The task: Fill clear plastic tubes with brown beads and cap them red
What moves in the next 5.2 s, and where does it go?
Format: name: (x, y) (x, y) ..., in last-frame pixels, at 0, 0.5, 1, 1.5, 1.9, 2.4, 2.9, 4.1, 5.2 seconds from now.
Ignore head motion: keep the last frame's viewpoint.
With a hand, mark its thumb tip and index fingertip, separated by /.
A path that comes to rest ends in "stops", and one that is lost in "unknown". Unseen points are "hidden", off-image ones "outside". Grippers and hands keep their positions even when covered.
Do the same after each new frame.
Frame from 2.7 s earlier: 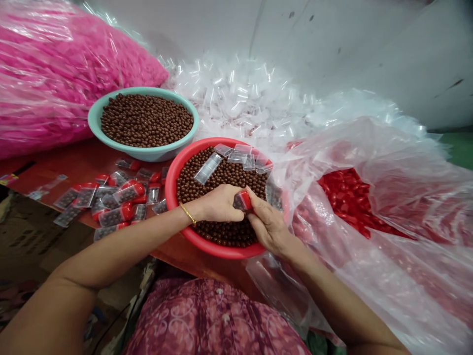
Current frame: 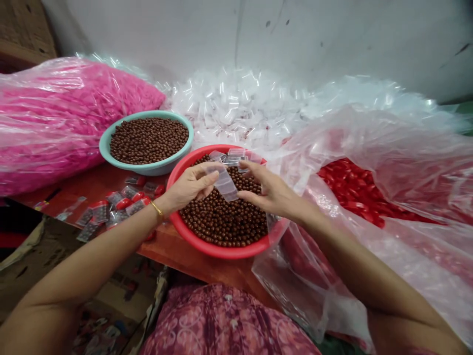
clear plastic tube: (219, 175) (156, 148) (198, 183) (181, 162) (208, 203) (237, 190) (234, 185) (233, 191) (230, 194)
clear plastic tube: (228, 190) (221, 181) (207, 197) (208, 169) (201, 181) stops
red cap: hidden hidden hidden hidden hidden hidden (374, 193) (246, 186) (236, 190)
left hand: (222, 174)/(226, 170) (165, 147)/(168, 155) (206, 178)/(205, 177) (185, 165)/(185, 165) (203, 199)/(204, 205) (238, 198)/(236, 193) (240, 193)/(240, 186) (242, 204)/(243, 194) (234, 204)/(231, 200)
right hand: (240, 192)/(236, 175) (219, 184)/(222, 188) (200, 192)/(212, 209) (209, 183)/(215, 188) (333, 187)/(328, 188) (325, 177)/(323, 169) (376, 189)/(364, 190) (250, 195)/(250, 191) (243, 196)/(235, 191)

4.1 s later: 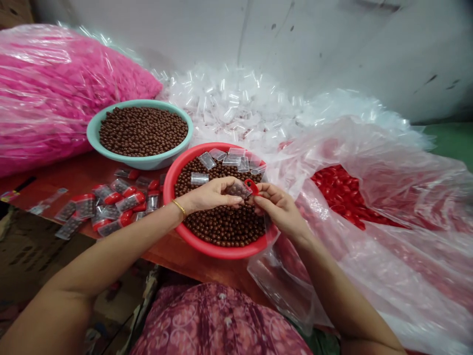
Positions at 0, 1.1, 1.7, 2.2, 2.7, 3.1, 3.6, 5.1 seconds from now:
clear plastic tube: (238, 190) (233, 194) (248, 231) (164, 214) (85, 198) stops
clear plastic tube: (200, 178) (200, 178) (200, 178) (200, 178) (200, 178) (200, 178) (225, 195) (234, 184)
red cap: (252, 186) (240, 190) (257, 231) (160, 216) (67, 201) stops
red cap: hidden hidden hidden hidden hidden (355, 207) (357, 214) (254, 173)
left hand: (246, 204)/(246, 194) (235, 203)/(232, 199) (246, 231)/(246, 223) unknown
right hand: (252, 196)/(251, 191) (246, 196)/(236, 190) (252, 185)/(233, 171) (335, 201)/(329, 195) (345, 204)/(345, 212) (342, 214)/(350, 220) (341, 222)/(339, 222) (254, 181)/(249, 176)

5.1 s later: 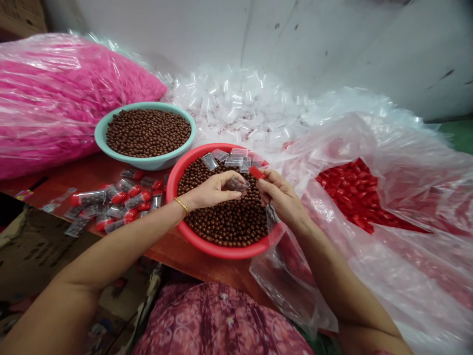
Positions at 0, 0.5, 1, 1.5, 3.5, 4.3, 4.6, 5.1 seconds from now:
clear plastic tube: (236, 184) (236, 185) (232, 185) (236, 202) hidden hidden hidden hidden
clear plastic tube: (210, 162) (210, 162) (210, 162) (210, 162) (230, 189) (237, 184) (234, 183) (230, 177)
red cap: (256, 173) (246, 177) (239, 181) (246, 202) hidden hidden hidden hidden
red cap: hidden hidden hidden hidden (376, 184) (281, 183) (260, 175) (246, 193)
left hand: (241, 196)/(245, 186) (246, 195)/(240, 193) (248, 195)/(237, 192) (240, 213)/(235, 208) (225, 189)/(224, 193) (245, 198)/(244, 187) (239, 196)/(241, 188) (238, 190)/(235, 182)
right hand: (257, 181)/(251, 176) (256, 186)/(246, 172) (250, 193)/(240, 174) (260, 173)/(242, 171) (366, 185)/(362, 176) (283, 171)/(270, 177) (259, 173)/(252, 177) (246, 196)/(249, 199)

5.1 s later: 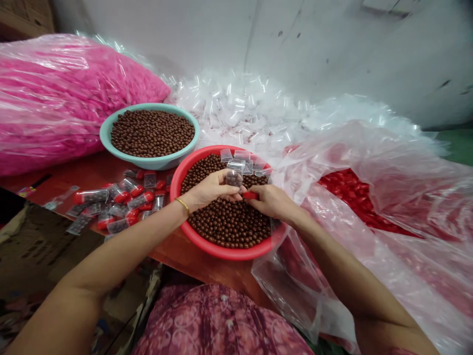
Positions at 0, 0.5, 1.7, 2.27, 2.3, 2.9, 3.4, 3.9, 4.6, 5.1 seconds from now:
clear plastic tube: (234, 178) (237, 186) (236, 194) (241, 203) (240, 203) (150, 185) (155, 182) hidden hidden hidden
clear plastic tube: (226, 156) (226, 156) (226, 156) (226, 156) (226, 156) (226, 156) (226, 156) (227, 159) (238, 197) (245, 193)
red cap: (249, 195) (256, 175) (247, 190) (253, 203) (253, 204) (162, 178) (165, 181) hidden hidden hidden
left hand: (242, 191)/(239, 183) (247, 202)/(246, 188) (248, 206)/(238, 202) (242, 213)/(241, 208) (242, 214)/(243, 208) (169, 183)/(166, 179) (167, 181)/(167, 179) (225, 158)/(223, 159) (234, 199)/(234, 200) (253, 204)/(249, 196)
right hand: (249, 198)/(251, 201) (245, 182)/(250, 188) (247, 201)/(241, 186) (241, 165)/(226, 164) (239, 166)/(224, 165) (309, 168)/(307, 176) (326, 197)/(328, 200) (331, 200)/(325, 203) (329, 198)/(324, 201) (338, 206)/(333, 207)

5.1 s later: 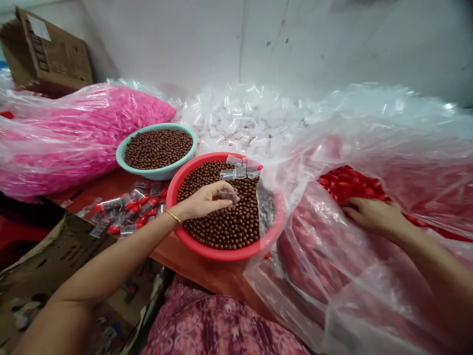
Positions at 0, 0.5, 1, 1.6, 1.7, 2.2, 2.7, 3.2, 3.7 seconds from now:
clear plastic tube: (228, 194) (225, 192) (220, 195) (223, 184) (221, 184) (222, 191) (219, 186) (223, 191) (218, 187)
red cap: hidden hidden (347, 192) (264, 177) (250, 173) (236, 180) (232, 186) (235, 177) (224, 182)
left hand: (235, 205)/(233, 197) (230, 205)/(232, 193) (216, 198)/(222, 199) (231, 190)/(231, 187) (232, 192)/(230, 190) (228, 201)/(231, 193) (226, 200)/(230, 191) (230, 200)/(231, 193) (230, 194)/(226, 191)
right hand: (347, 205)/(345, 207) (347, 205)/(345, 207) (333, 194)/(337, 196) (261, 186)/(263, 193) (248, 186)/(248, 187) (227, 191)/(226, 185) (224, 191)/(217, 182) (233, 186)/(228, 185) (233, 189)/(219, 176)

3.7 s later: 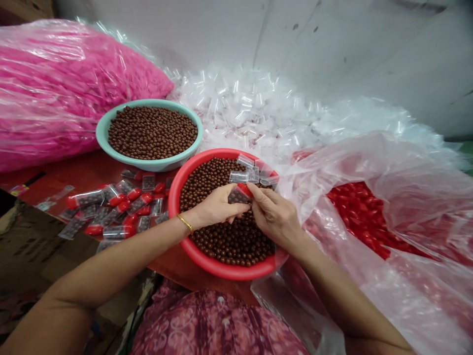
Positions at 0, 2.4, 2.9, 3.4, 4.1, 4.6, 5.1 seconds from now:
clear plastic tube: hidden (267, 178) (267, 178) (267, 178) (267, 178) (267, 178) (252, 192)
red basin of brown beads: (231, 213) hidden hidden (242, 210) stops
clear plastic bag of red caps: (373, 237) hidden (409, 262) (420, 268) (440, 278) (404, 256) (404, 256)

